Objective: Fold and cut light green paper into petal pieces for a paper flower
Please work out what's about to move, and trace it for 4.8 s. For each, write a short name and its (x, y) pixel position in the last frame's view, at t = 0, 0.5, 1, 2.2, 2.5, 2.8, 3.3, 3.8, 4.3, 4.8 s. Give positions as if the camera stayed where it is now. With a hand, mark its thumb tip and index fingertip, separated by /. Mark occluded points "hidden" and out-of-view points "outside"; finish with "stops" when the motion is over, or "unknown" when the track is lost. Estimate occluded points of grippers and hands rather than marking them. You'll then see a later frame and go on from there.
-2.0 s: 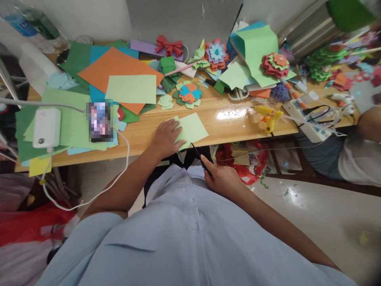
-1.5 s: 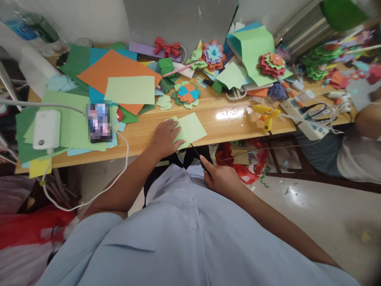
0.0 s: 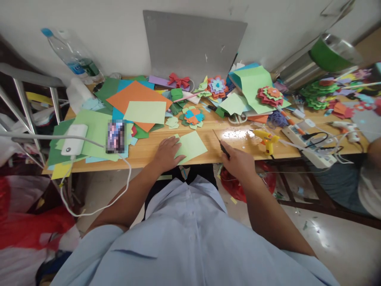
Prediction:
black utility knife: (223, 147) (229, 140) (238, 136) (240, 142) stops
light green paper with diagonal fold: (190, 147) (188, 148) (188, 148) (194, 154) stops
narrow light green paper strip: hidden (165, 147) (160, 143) (152, 147) stops
left hand: (183, 155)/(182, 145) (166, 150)/(166, 144) (169, 157)/(170, 147) (178, 164)/(183, 160) (179, 162)/(183, 160) (185, 170)/(186, 158) (190, 171)/(189, 150) (186, 166)/(188, 150) stops
right hand: (224, 153)/(223, 141) (235, 146)/(232, 138) (240, 141)/(241, 134) (204, 165)/(197, 164) (205, 165)/(197, 163) (199, 173)/(195, 159) (193, 174)/(193, 152) unknown

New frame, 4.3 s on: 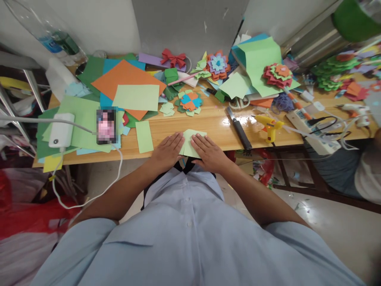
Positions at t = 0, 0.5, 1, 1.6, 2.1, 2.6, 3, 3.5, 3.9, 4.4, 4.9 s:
light green paper with diagonal fold: (189, 143) (189, 145) (193, 144) (193, 144) (192, 156) (191, 158) (192, 162) (190, 160) (189, 159) (187, 158) (190, 139)
left hand: (182, 155)/(185, 139) (180, 155)/(185, 141) (184, 149)/(184, 155) (188, 149)/(188, 150) (185, 148)/(183, 136) (184, 149)/(182, 138) (191, 154)/(188, 140) (185, 150)/(183, 139) (184, 149)/(181, 138) (187, 142)/(186, 131) (191, 147)/(193, 142)
right hand: (192, 162)/(190, 141) (198, 155)/(189, 145) (209, 139)/(210, 135) (197, 149)/(198, 146) (201, 152)/(199, 148) (209, 151)/(203, 145) (195, 152)/(193, 145) (205, 152)/(202, 144) (211, 147)/(209, 143) (199, 158)/(197, 150) (193, 159)/(194, 157)

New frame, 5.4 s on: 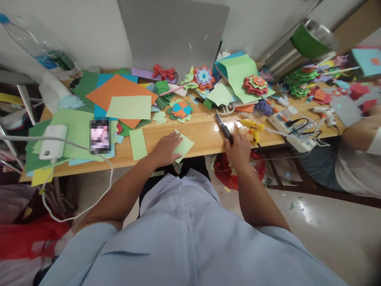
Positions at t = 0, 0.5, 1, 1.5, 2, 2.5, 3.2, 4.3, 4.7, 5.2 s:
black utility knife: (225, 130) (214, 145) (211, 150) (207, 157) (200, 159) (198, 159) (197, 161) (189, 164) (185, 171) (223, 142)
left hand: (180, 155)/(182, 139) (181, 159)/(181, 138) (180, 156)/(188, 141) (179, 155)/(186, 143) (179, 148)/(187, 147) (176, 150)/(187, 146) (175, 151)/(188, 148) (175, 151)/(188, 148) (174, 151)/(188, 149) (176, 149)/(178, 138)
right hand: (227, 139)/(230, 134) (211, 158)/(215, 153) (215, 157)/(213, 149) (211, 162)/(209, 154) (206, 165)/(204, 156) (206, 165)/(203, 157) (204, 167)/(202, 160) (198, 170)/(195, 162) (194, 176)/(190, 168) (224, 149)/(226, 142)

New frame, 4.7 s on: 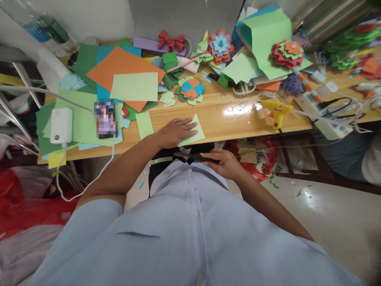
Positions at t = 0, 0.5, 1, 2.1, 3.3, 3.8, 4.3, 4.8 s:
black utility knife: (196, 157) (240, 126) (234, 111) hidden (239, 117) stops
light green paper with diagonal fold: (193, 132) (192, 131) (192, 132) (192, 132) (189, 135) (200, 128) (201, 127) (186, 117)
small light green paper offcut: hidden hidden (181, 140) (221, 90) (238, 70) stops
rectangular light green paper sheet: (135, 87) (135, 87) (135, 87) (135, 87) (135, 87) (135, 87) (133, 90) (127, 86)
left hand: (183, 136)/(198, 134) (185, 134)/(187, 122) (180, 148)/(182, 139) (174, 132)/(177, 133) (178, 147)/(180, 146) (164, 146)/(159, 133) (148, 108)/(145, 91) (119, 106)/(129, 106)
right hand: (205, 162)/(200, 154) (240, 134)/(242, 126) (233, 122)/(240, 113) (235, 87)/(237, 97) (193, 150)/(189, 132) (201, 130)/(198, 130) (201, 126)/(202, 129) (186, 117)/(187, 117)

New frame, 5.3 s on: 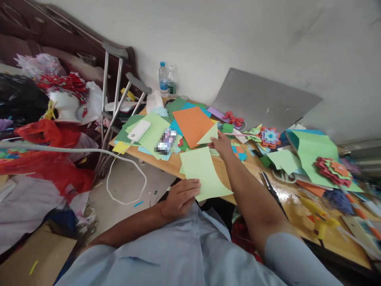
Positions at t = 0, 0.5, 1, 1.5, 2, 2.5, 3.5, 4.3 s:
rectangular light green paper sheet: (204, 172) (214, 174) (225, 179) (227, 176) (228, 177) (229, 176) (233, 173) (236, 173)
left hand: (195, 197)/(203, 193) (211, 192)/(216, 189) (215, 199)/(222, 198) (214, 192)/(218, 193) (214, 192)/(218, 193) (222, 194)/(220, 194) (229, 179)/(224, 181) (229, 179)/(223, 180)
right hand: (210, 137)/(211, 133) (225, 193)/(225, 179) (235, 204)/(228, 195) (243, 205)/(239, 199) (245, 198)/(245, 200) (243, 197)/(246, 200) (246, 201)/(244, 194) (234, 206)/(236, 194)

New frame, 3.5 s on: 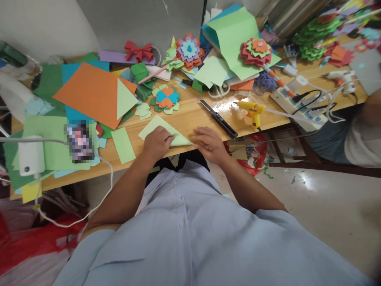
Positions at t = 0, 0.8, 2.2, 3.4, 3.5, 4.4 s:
right hand: (195, 145)/(191, 140) (190, 155)/(184, 145) (190, 152)/(188, 141) (193, 152)/(191, 140) stops

